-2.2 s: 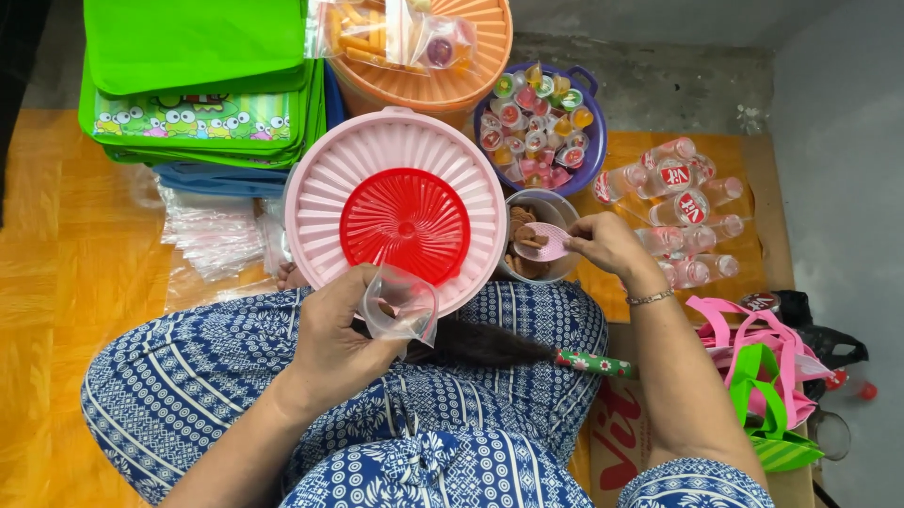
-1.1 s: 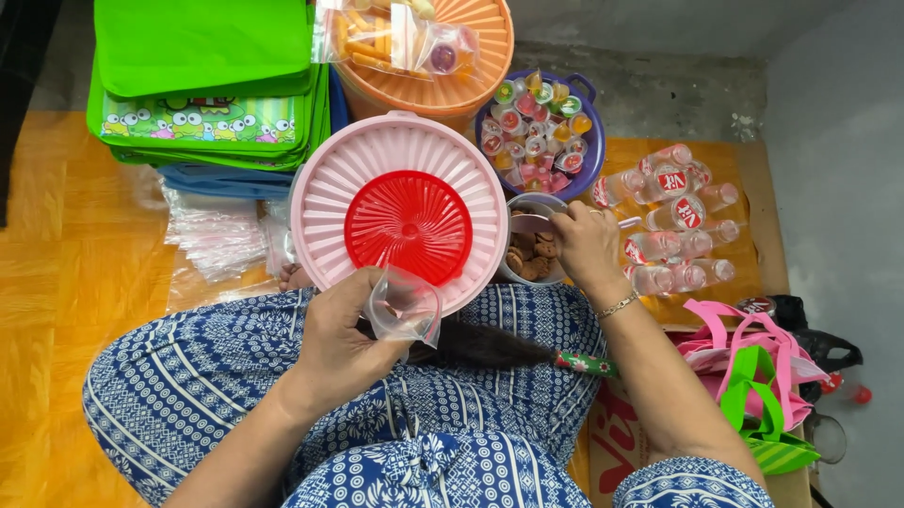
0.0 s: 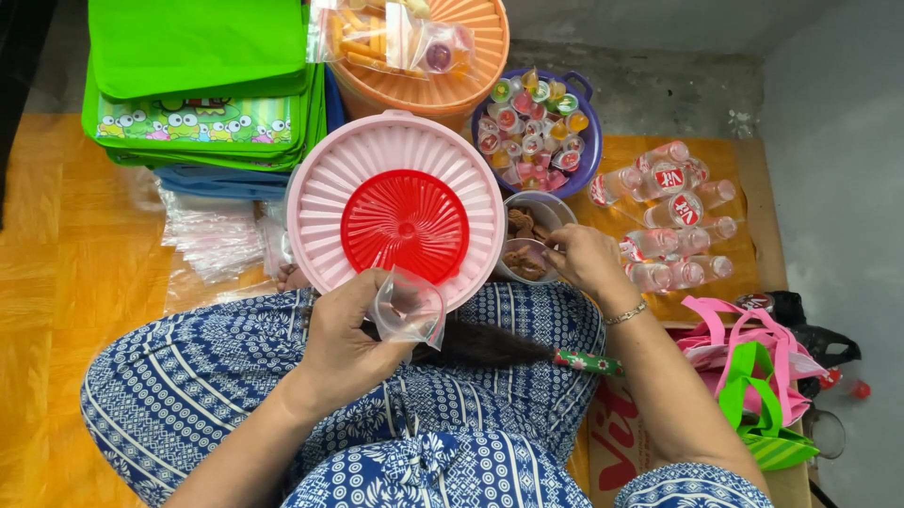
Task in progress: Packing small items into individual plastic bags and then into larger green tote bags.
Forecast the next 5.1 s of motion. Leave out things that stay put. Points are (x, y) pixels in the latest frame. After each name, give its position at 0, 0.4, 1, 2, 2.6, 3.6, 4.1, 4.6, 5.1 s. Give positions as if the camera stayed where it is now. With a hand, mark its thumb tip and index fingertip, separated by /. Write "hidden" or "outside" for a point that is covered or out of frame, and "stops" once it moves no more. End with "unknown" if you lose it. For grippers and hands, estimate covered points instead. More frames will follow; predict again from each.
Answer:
clear zip bag with brown cookies: (410, 309) (410, 310) (414, 317) (442, 298) (421, 314) (417, 358) (415, 371) (416, 376) (419, 382)
pink perforated scoop: (538, 255) (547, 255) (542, 257) (597, 264) (487, 296) (490, 298) (493, 292) (464, 320) (464, 332)
left hand: (431, 311)/(420, 292) (433, 313)/(419, 291) (435, 317)/(422, 304) (450, 304)/(418, 306) (445, 342)/(407, 301) (436, 381)/(434, 321) (425, 391)/(436, 320) (412, 390)/(446, 315) (428, 378)/(450, 332)
right hand: (544, 250)/(547, 250) (555, 255)/(557, 253) (548, 254)/(549, 252) (616, 261)/(604, 255) (494, 283)/(501, 274) (505, 289)/(510, 285) (508, 291)/(514, 279) (482, 313)/(509, 317) (466, 328)/(479, 313)

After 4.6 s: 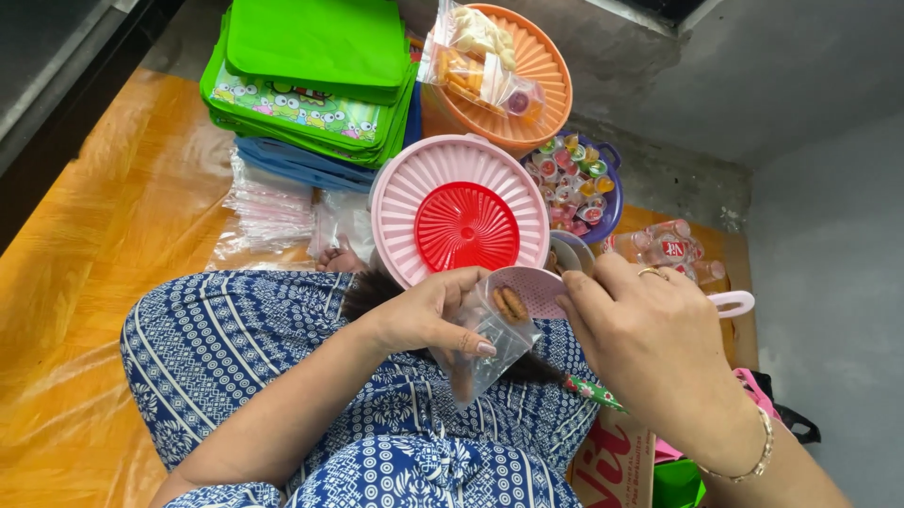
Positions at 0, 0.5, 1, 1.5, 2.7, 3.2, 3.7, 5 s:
clear zip bag with brown cookies: (484, 343) (484, 350) (476, 357) (474, 338) (467, 337) (473, 338) (476, 339) (483, 327)
pink perforated scoop: (545, 295) (534, 311) (529, 314) (545, 299) (521, 297) (525, 301) (512, 316) (569, 274)
left hand: (486, 350)/(515, 298) (498, 344)/(513, 315) (498, 366)/(508, 334) (495, 347)/(501, 313) (488, 350)/(492, 301) (489, 366)/(503, 325) (496, 344)/(508, 312) (503, 315)/(510, 292)
right hand: (563, 291)/(585, 297) (540, 306)/(547, 299) (542, 304)/(540, 294) (560, 291)/(552, 287) (529, 286)/(525, 274) (537, 293)/(531, 285) (529, 311)/(532, 307) (587, 274)/(596, 263)

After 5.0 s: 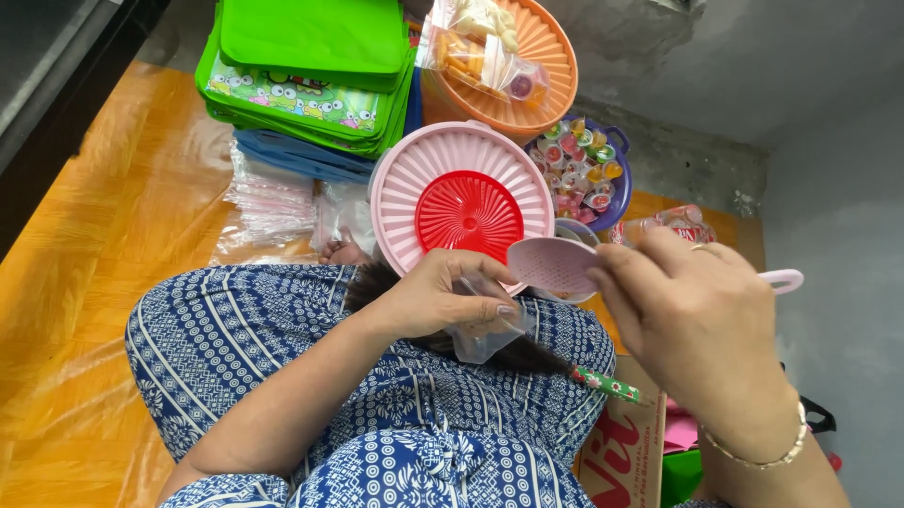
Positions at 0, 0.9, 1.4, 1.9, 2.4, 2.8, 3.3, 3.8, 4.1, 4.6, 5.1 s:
clear zip bag with brown cookies: (487, 322) (478, 289) (455, 289) (417, 310) (393, 313) (409, 309) (452, 311) (448, 310) (447, 310) (453, 310) (465, 309)
pink perforated scoop: (576, 267) (603, 267) (623, 241) (498, 145) (469, 141) (742, 154) (578, 260) (626, 234) (605, 237) (576, 228) (564, 229)
small red round lid: (469, 220) (469, 220) (469, 220) (469, 220) (453, 229) (635, 188) (591, 252) (571, 257) stops
left hand: (508, 309)/(515, 285) (496, 270)/(500, 243) (465, 264)/(469, 238) (428, 290)/(429, 262) (394, 293)/(393, 262) (417, 295)/(413, 259) (463, 296)/(459, 262) (459, 292)/(453, 260) (457, 294)/(453, 260) (468, 297)/(463, 266) (482, 294)/(479, 265)
right hand: (595, 266)/(604, 255) (607, 295)/(602, 284) (626, 285)/(624, 276) (457, 208)/(486, 147) (454, 207)/(473, 182) (652, 191)/(673, 186) (555, 287)/(577, 277) (589, 256)/(614, 261) (566, 264)/(598, 250) (536, 269)/(575, 235) (524, 269)/(570, 218)

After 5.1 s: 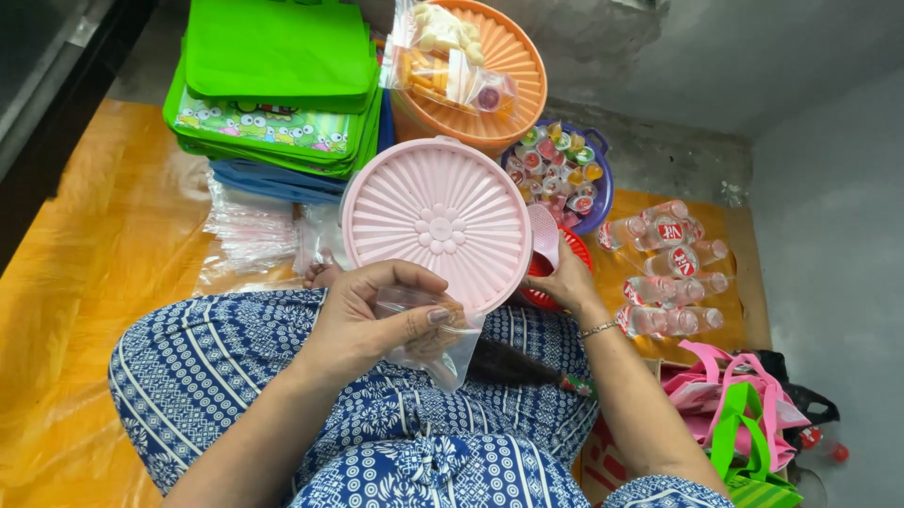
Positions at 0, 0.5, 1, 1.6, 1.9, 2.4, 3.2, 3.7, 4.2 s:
clear zip bag with brown cookies: (432, 336) (421, 347) (430, 343) (451, 322) (443, 328) (445, 336) (447, 339) (468, 331) (479, 344)
pink perforated scoop: (545, 237) (542, 220) (479, 237) (470, 239) stops
small red round lid: (557, 265) (534, 309) stops
left hand: (448, 320)/(445, 290) (435, 323)/(435, 290) (454, 318)/(447, 258) (481, 356)/(481, 312) (461, 349)/(455, 346) (445, 356)/(454, 340) (438, 355)/(451, 325) (444, 357)/(474, 306) (452, 362)/(483, 337)
right hand: (508, 281)/(552, 225) (560, 236)/(557, 228) (511, 275)/(478, 228) (475, 307)/(479, 247) (480, 312)/(477, 289) (463, 308)/(469, 302) (462, 315)/(463, 301) (473, 301)/(482, 293) (487, 311)/(518, 327)

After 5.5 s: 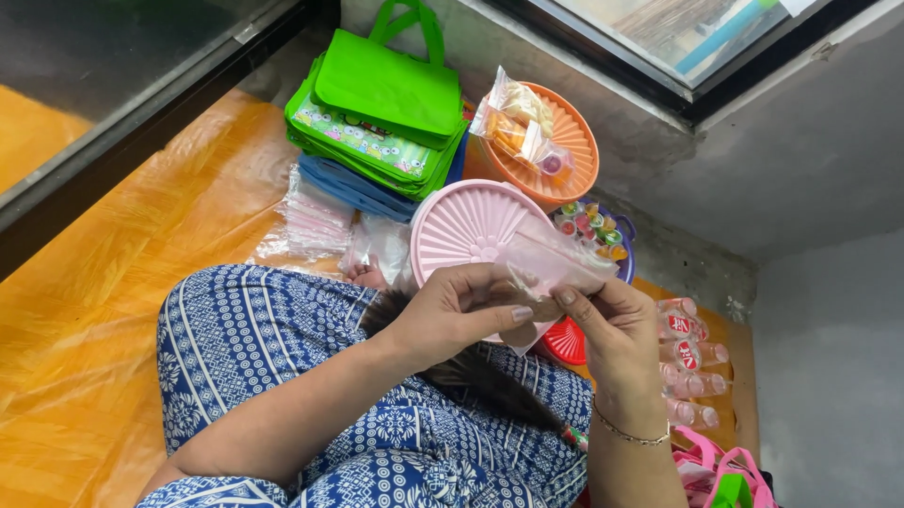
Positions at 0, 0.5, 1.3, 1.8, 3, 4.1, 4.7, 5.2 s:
clear zip bag with brown cookies: (540, 285) (532, 306) (515, 315) (512, 308) (494, 329) (488, 328) (490, 320) (495, 331)
left hand: (531, 313)/(541, 284) (534, 339)/(542, 319) (521, 281)/(535, 286) (518, 277)/(533, 291) (506, 285)/(516, 300) (498, 265)/(507, 283) (502, 284)/(508, 289) (501, 277)/(518, 285)
right hand: (560, 290)/(557, 285) (570, 284)/(569, 295) (536, 289)/(543, 286) (533, 293)/(538, 283) (540, 301)/(545, 319) (525, 295)/(512, 300) (539, 293)/(524, 279) (546, 289)/(537, 305)

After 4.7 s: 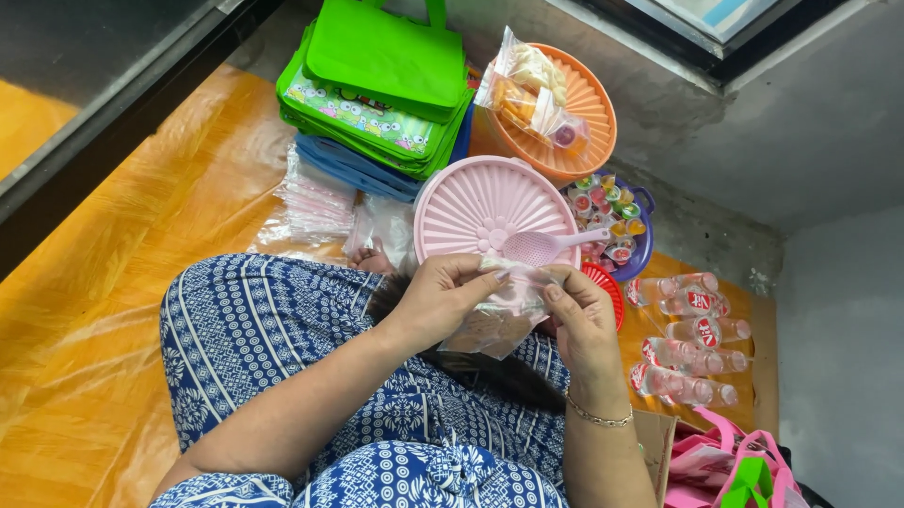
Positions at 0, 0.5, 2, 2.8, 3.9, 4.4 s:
clear zip bag with brown cookies: (497, 310) (503, 320) (491, 284) (520, 261) (563, 102) (545, 82)
left hand: (509, 273)/(516, 278) (508, 266)/(526, 274) (498, 283)/(490, 235) (517, 290)/(519, 255) (365, 159)/(361, 151) (385, 178)/(383, 170)
right hand: (549, 282)/(533, 267) (557, 275)/(547, 292) (505, 294)/(507, 290) (551, 254)/(551, 253) (570, 73)/(561, 75) (429, 85)/(435, 69)

